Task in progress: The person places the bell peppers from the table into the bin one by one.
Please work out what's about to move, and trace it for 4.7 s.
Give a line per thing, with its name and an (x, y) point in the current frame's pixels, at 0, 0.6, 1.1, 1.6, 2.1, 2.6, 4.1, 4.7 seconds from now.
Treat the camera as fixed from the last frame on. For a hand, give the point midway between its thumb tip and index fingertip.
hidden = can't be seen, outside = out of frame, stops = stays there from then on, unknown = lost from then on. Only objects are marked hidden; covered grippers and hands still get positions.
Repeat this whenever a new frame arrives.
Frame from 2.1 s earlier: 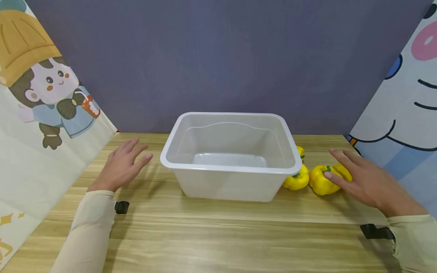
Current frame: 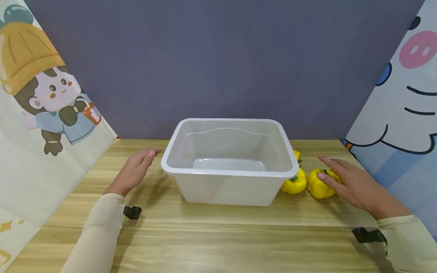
left hand: (157, 152) (159, 146) (163, 146) (165, 145) (170, 148) (175, 153) (197, 139) (197, 140)
right hand: (322, 166) (322, 167) (322, 168) (322, 169) (323, 169) (324, 171) (321, 139) (324, 139)

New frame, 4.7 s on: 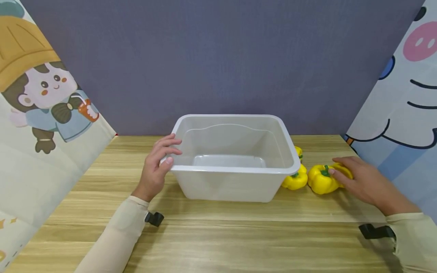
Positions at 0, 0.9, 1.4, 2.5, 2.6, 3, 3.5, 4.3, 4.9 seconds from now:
yellow bell pepper: (343, 172) (343, 172) (343, 172) (343, 172) (343, 172) (352, 198) (352, 198) (356, 213) (355, 213)
left hand: (177, 156) (162, 167) (162, 168) unknown
right hand: (335, 167) (353, 189) (365, 189) (370, 194) (368, 195) (368, 196) (365, 196) (375, 212) (374, 213)

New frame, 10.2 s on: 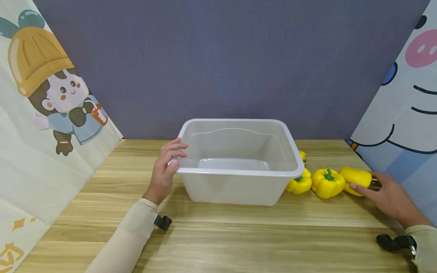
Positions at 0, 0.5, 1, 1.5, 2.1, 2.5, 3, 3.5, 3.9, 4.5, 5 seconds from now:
yellow bell pepper: (356, 180) (357, 179) (358, 179) (358, 177) (358, 175) (358, 173) (357, 170) (354, 165) (348, 161) (343, 157) (339, 155)
right hand: (369, 180) (372, 179) (373, 179) (373, 177) (373, 176) (373, 174) (371, 172) (368, 167) (361, 162) (354, 158) (351, 154)

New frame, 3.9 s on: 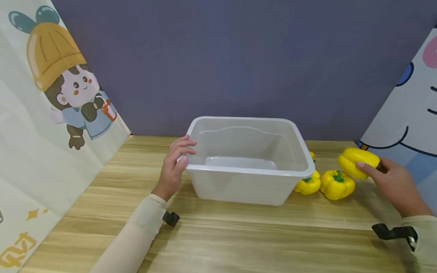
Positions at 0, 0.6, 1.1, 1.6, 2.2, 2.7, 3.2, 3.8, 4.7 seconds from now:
yellow bell pepper: (359, 162) (353, 159) (350, 157) (347, 156) (346, 154) (345, 154) (343, 155) (341, 153) (329, 147)
right hand: (372, 165) (365, 160) (362, 155) (359, 154) (356, 153) (356, 152) (354, 151) (351, 151) (339, 146)

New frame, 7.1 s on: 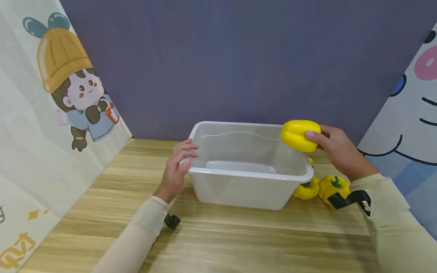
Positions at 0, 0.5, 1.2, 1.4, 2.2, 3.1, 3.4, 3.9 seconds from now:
yellow bell pepper: (300, 136) (297, 134) (287, 132) (287, 131) (279, 129) (270, 126) (266, 126) (263, 123)
right hand: (308, 133) (304, 130) (294, 129) (293, 128) (285, 127) (276, 124) (271, 124) (267, 121)

